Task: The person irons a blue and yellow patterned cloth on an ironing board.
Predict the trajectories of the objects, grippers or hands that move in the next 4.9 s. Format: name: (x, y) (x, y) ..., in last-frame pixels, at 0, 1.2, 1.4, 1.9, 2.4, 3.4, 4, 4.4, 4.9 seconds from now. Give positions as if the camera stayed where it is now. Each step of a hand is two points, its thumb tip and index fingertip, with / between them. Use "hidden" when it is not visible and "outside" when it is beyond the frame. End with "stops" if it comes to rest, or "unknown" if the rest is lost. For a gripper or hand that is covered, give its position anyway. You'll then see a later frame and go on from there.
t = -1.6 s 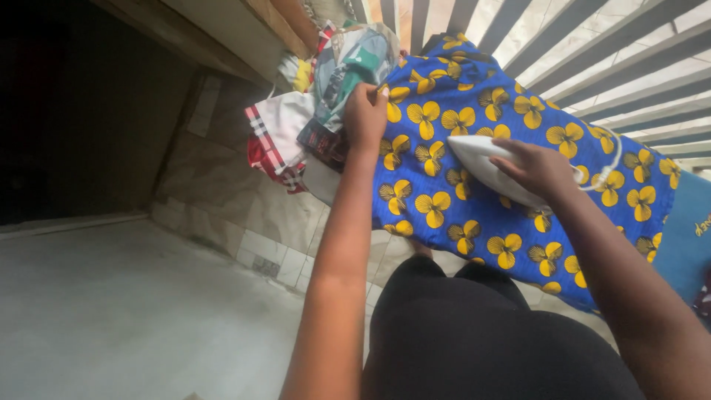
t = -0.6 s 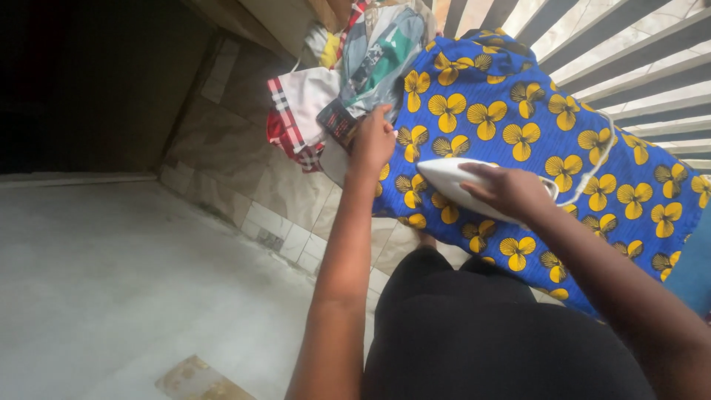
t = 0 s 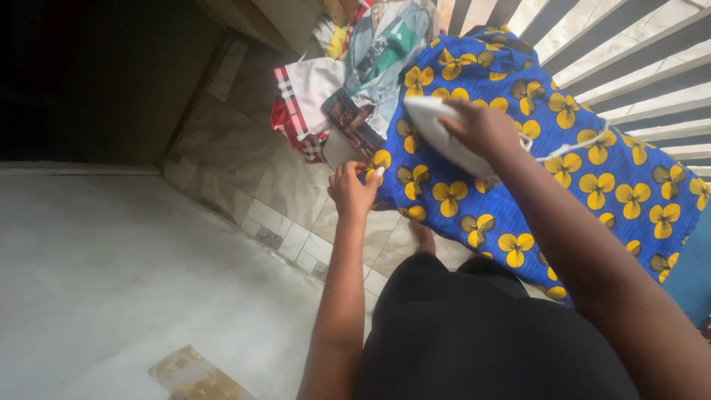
white electric iron: (455, 136) (477, 139) (476, 140) (566, 203) (675, 240) (563, 145) (653, 212) (696, 249) (659, 277)
left hand: (379, 172)/(361, 165) (378, 170)/(373, 162) (423, 159)/(424, 152) (522, 181)/(504, 146) (523, 186)/(510, 152) stops
right hand: (442, 120)/(447, 99) (461, 127)/(468, 106) (464, 121)/(475, 101) (562, 179)/(576, 168) (688, 216)/(706, 209) (552, 126)/(563, 109) (657, 180)/(673, 174) outside (658, 260)/(670, 249)

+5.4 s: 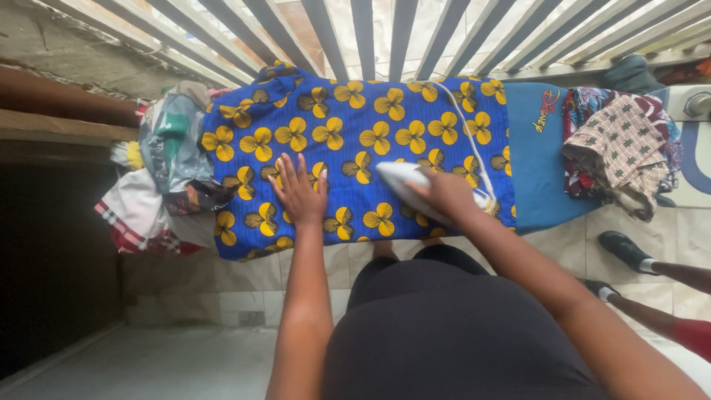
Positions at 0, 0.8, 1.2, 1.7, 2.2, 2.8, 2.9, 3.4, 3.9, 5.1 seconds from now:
white electric iron: (424, 193) (502, 148) (467, 185) (409, 165) (376, 148) (321, 179) (315, 163) (299, 199) (312, 209) (455, 173)
left hand: (324, 172)/(299, 155) (325, 173)/(300, 156) (324, 173)/(299, 156) (321, 177)/(298, 161) (281, 210)/(268, 197) (274, 219)/(263, 204) (274, 219)/(263, 203) (265, 219)/(241, 208) (246, 215)/(227, 203) (278, 209)/(266, 197)
right hand: (408, 188)/(416, 169) (496, 119)/(514, 119) (454, 179)/(465, 162) (391, 161)/(401, 142) (356, 139)/(372, 118) (302, 179)/(312, 158) (293, 158)/(302, 138) (283, 204)/(290, 182) (298, 216)/(305, 194) (439, 158)/(456, 140)

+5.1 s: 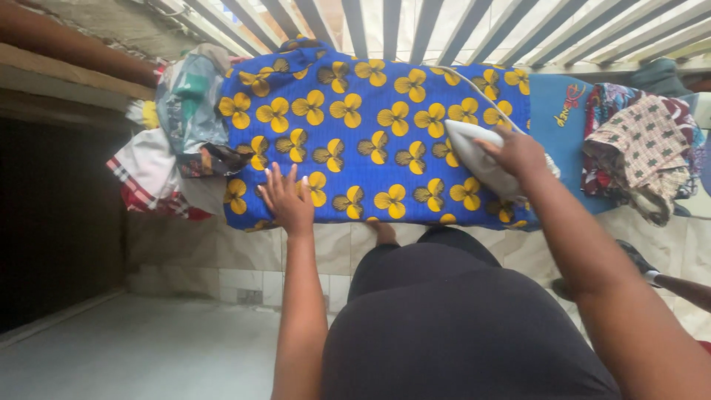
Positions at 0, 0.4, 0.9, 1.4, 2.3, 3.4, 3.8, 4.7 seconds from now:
white electric iron: (491, 160) (530, 167) (533, 151) (578, 153) (571, 145) stops
blue garment with yellow flowers: (375, 141) (375, 141) (375, 141) (375, 141) (375, 141) (369, 156) (370, 153) (363, 165)
left hand: (305, 179)/(294, 166) (354, 176)/(328, 153) (387, 186)/(348, 146) (386, 188)/(348, 146) (380, 184)/(350, 152) (221, 105)/(211, 101) (191, 103)/(188, 104) (200, 151)/(192, 147)
right hand: (477, 142)/(495, 125) (509, 154)/(525, 139) (507, 134)/(522, 130) (568, 118)/(566, 130) (562, 127)/(559, 118) (492, 152)/(497, 156) (502, 156)/(504, 156) (496, 190)/(500, 183)

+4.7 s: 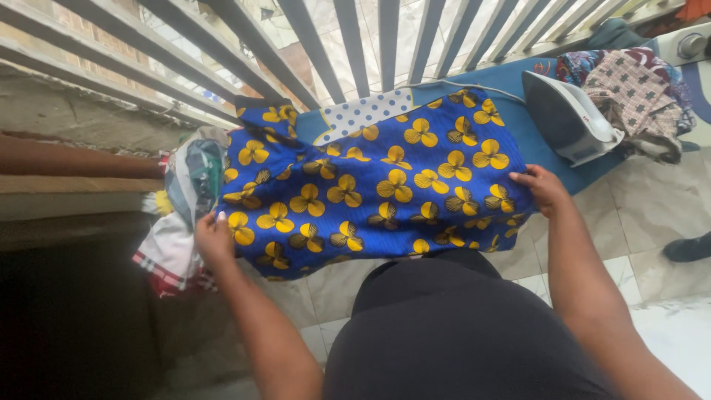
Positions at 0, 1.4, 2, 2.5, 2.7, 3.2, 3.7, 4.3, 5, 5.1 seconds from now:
white electric iron: (569, 119) (569, 119) (569, 119) (556, 105) (554, 119) (557, 124) (503, 120) (382, 154) (354, 151) (338, 155)
blue garment with yellow flowers: (375, 187) (356, 192) (340, 187) (348, 192) stops
left hand: (223, 215)/(214, 214) (216, 209)/(198, 204) (376, 192)/(359, 166) (386, 203)/(369, 169) (388, 204)/(373, 169) (389, 201)/(376, 166) (373, 197)/(351, 172) (365, 216)/(319, 187) stops
right hand: (509, 175)/(512, 168) (481, 138)/(490, 137) (460, 156)/(470, 141) (546, 98)/(551, 87) (576, 96)/(584, 94) (577, 116)/(579, 114) (498, 120)/(505, 117) (382, 133)/(378, 117) (356, 143)/(353, 132) (341, 153)/(335, 142)

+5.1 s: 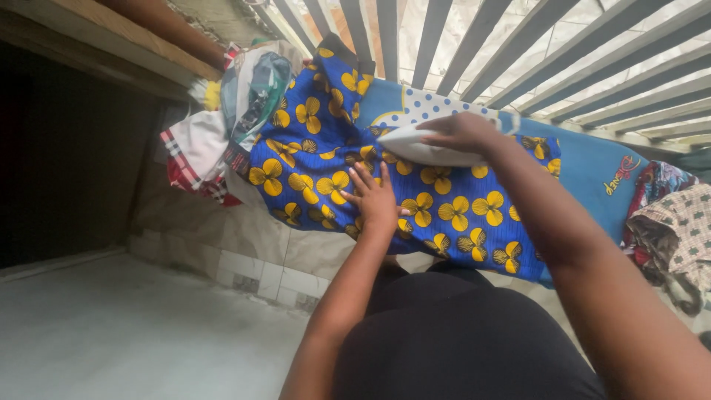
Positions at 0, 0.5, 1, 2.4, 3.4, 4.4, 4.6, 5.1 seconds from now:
white electric iron: (433, 146) (451, 151) (543, 149) (524, 174) (588, 185) (553, 234) (532, 235) (406, 207)
left hand: (407, 212)/(382, 161) (407, 212)/(382, 162) (406, 208)/(382, 158) (432, 222)/(420, 179) (434, 222)/(422, 180) (413, 213)/(407, 187) (370, 202)/(363, 183) (260, 185)/(235, 175)
right hand: (423, 142)/(419, 127) (440, 136)/(443, 119) (535, 138)/(546, 122) (513, 170)/(513, 154) (584, 155)/(594, 148) (552, 218)/(558, 198) (532, 224)/(536, 201) (399, 201)/(396, 179)

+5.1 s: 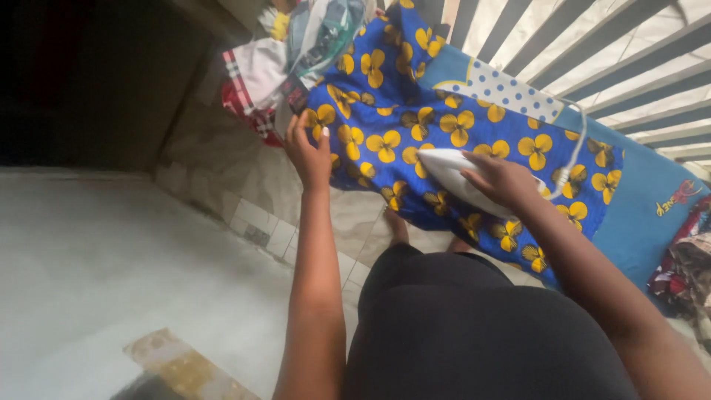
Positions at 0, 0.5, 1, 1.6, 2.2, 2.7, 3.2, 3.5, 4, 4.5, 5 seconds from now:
white electric iron: (472, 181) (482, 129) (470, 122) (587, 181) (665, 244) (658, 231) (672, 233) stops
blue garment with yellow flowers: (450, 150) (450, 150) (450, 150) (450, 150) (450, 150) (450, 150) (450, 150) (449, 160) (459, 162) (445, 161) (427, 186)
left hand: (325, 130)/(305, 114) (321, 113)/(300, 95) (377, 106)/(370, 88) (420, 168)/(419, 154) (493, 188)/(496, 173) (464, 197)/(466, 184) (346, 175)/(338, 168) (320, 176)/(308, 165) (334, 181)/(325, 160) (326, 213)/(326, 208) (317, 254)/(320, 244)
right hand: (464, 175)/(464, 153) (473, 124)/(476, 106) (458, 117)/(463, 99) (577, 162)/(589, 148) (702, 226)/(689, 234) (685, 224)/(681, 215) (655, 238)/(652, 228) (557, 274)/(560, 277) (527, 293)/(536, 288) (543, 295)/(542, 293) (516, 324)/(521, 323)

